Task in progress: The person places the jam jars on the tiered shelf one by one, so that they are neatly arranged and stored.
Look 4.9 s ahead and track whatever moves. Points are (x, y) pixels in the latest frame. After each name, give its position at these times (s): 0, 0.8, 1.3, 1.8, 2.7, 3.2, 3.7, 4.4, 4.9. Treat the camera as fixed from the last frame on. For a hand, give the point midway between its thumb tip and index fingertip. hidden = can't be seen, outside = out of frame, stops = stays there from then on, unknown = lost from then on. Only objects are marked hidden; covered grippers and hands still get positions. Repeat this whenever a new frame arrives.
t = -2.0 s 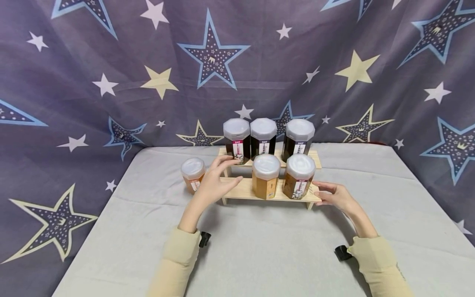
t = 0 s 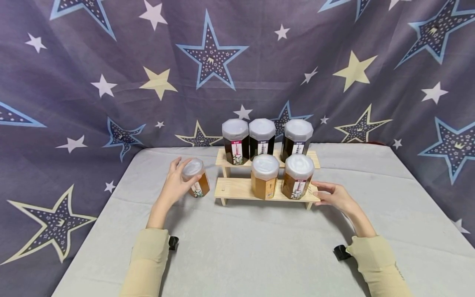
amber jam jar with white lid: (196, 178) (196, 178) (196, 178) (196, 178) (196, 179) (197, 179) (198, 176) (211, 174) (220, 175)
left hand: (192, 167) (192, 168) (193, 168) (193, 169) (193, 167) (194, 166) (195, 164) (207, 163) (217, 163)

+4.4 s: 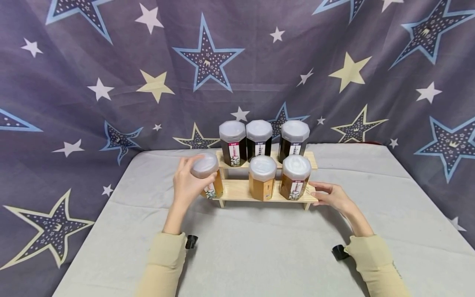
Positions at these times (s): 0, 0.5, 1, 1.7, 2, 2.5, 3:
amber jam jar with white lid: (209, 176) (218, 176) (227, 177) (234, 177) (235, 178) (236, 177) hidden
left hand: (204, 165) (214, 165) (224, 166) (232, 167) stops

